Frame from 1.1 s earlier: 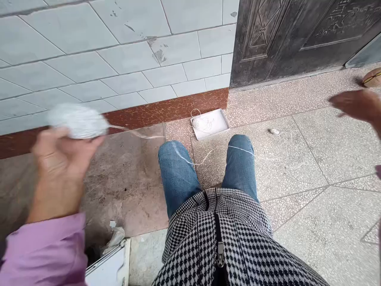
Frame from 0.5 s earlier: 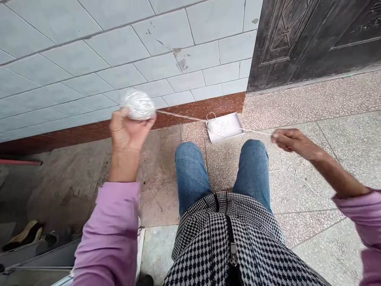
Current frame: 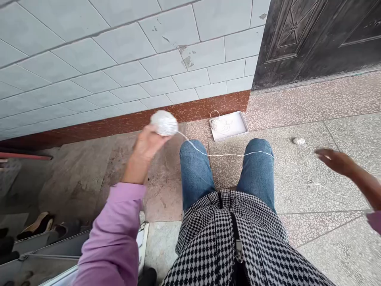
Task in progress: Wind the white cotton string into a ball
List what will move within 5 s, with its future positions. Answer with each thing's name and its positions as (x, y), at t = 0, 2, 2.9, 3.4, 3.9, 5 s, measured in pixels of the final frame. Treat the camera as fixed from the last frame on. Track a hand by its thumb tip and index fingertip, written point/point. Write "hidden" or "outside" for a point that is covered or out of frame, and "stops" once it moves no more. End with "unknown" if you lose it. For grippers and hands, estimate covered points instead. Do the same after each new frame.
large white string ball: (164, 123) (207, 160) (222, 193) (219, 187) (169, 153) (141, 135)
left hand: (158, 126)/(158, 119) (209, 174)/(205, 152) (213, 199)/(220, 175) (214, 196)/(221, 174) (152, 160)/(163, 142) (130, 139)/(131, 136)

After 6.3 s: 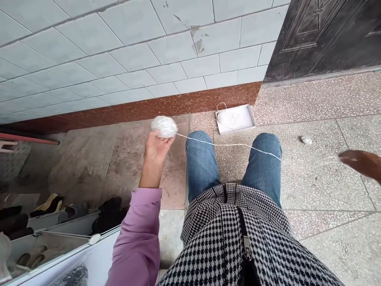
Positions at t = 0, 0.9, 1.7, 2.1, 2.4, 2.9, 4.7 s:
large white string ball: (164, 127) (239, 154) (221, 121) (224, 79) (224, 89) (190, 62) (109, 116)
left hand: (159, 129)/(158, 127) (233, 167)/(236, 139) (230, 135)/(221, 109) (218, 90)/(216, 76) (220, 94)/(220, 77) (181, 59)/(186, 58) (106, 106)/(107, 109)
right hand: (325, 154)/(325, 151) (250, 150)/(250, 160) (236, 145)/(243, 154) (230, 100)/(237, 112) (224, 64)/(235, 80) (214, 91)/(219, 103) unknown

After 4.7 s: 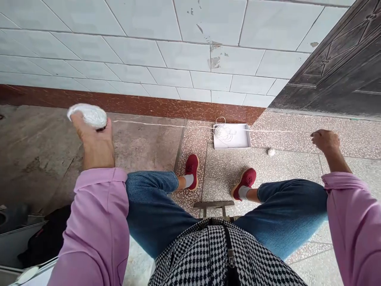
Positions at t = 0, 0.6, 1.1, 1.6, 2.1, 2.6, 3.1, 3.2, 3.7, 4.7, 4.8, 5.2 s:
large white string ball: (88, 116) (226, 89) (265, 125) (245, 114) (245, 112) (236, 83) (254, 108) (239, 85) (156, 79) (180, 84) (203, 86) (255, 96)
left hand: (87, 105)/(88, 107) (224, 84)/(228, 81) (264, 128)/(265, 117) (248, 122)/(247, 107) (251, 118)/(246, 104) (239, 85)/(238, 78) (253, 109)/(256, 98) (238, 80)/(239, 77) (146, 66)/(155, 69) (178, 76)/(176, 77) (201, 79)/(199, 79) (256, 91)/(254, 88)

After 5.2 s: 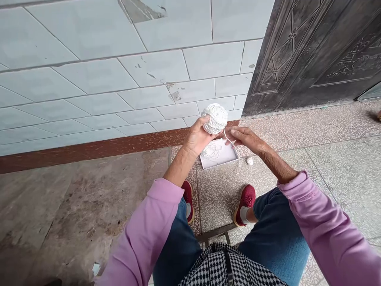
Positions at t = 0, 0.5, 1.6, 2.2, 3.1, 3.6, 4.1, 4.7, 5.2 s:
large white string ball: (214, 118) (235, 141) (230, 129) (237, 146) (222, 127) (172, 108) (121, 119) (184, 115) (130, 120)
left hand: (210, 117)/(214, 111) (234, 148)/(238, 133) (225, 130)/(232, 120) (233, 150)/(241, 137) (217, 131)/(226, 114) (162, 104)/(167, 100) (105, 113)/(114, 115) (174, 111)/(180, 104) (117, 113)/(121, 114)
right hand: (227, 131)/(224, 137) (247, 125)/(246, 136) (239, 132)/(245, 142) (243, 128)/(250, 139) (231, 132)/(237, 142) (239, 130)/(243, 138) (261, 138)/(264, 143) (204, 130)/(205, 134) (264, 133)/(266, 140)

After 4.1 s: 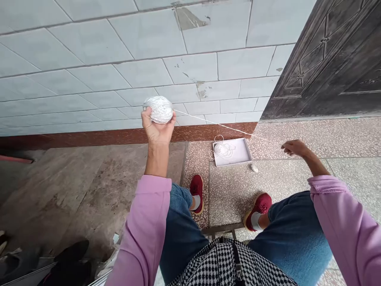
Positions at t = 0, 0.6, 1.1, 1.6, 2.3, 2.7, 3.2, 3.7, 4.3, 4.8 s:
large white string ball: (159, 110) (211, 111) (165, 111) (199, 110) (223, 117) (238, 140) (240, 155) (238, 171) (219, 119) (225, 117)
left hand: (149, 103)/(154, 106) (204, 106)/(208, 101) (157, 104)/(159, 106) (192, 104)/(196, 101) (220, 112)/(222, 108) (245, 142)/(240, 136) (238, 150)/(243, 153) (244, 174)/(239, 171) (221, 127)/(220, 107) (226, 125)/(223, 103)
right hand: (279, 142)/(281, 146) (227, 125)/(226, 130) (284, 136)/(285, 143) (279, 139)/(277, 139) (243, 128)/(250, 138) (253, 142)/(259, 148) (250, 140)/(256, 145) (248, 151)/(254, 156) (249, 147)/(250, 156) (252, 142)/(246, 145)

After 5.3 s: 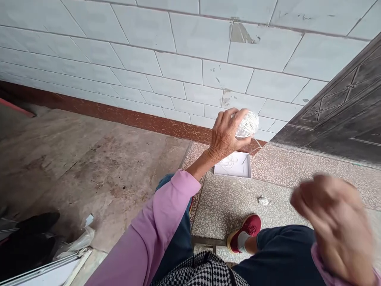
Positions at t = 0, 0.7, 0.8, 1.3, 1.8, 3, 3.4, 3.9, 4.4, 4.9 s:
large white string ball: (245, 124) (250, 130) (251, 132) (248, 132) (251, 133) (245, 131) (248, 135) (230, 121) (231, 161) (254, 172)
left hand: (244, 133)/(246, 112) (244, 139)/(256, 120) (244, 140)/(257, 123) (244, 140)/(253, 120) (244, 141)/(257, 124) (239, 139)/(251, 123) (243, 142)/(254, 126) (227, 129)/(235, 111) (238, 169)/(239, 160) (257, 167)/(260, 171)

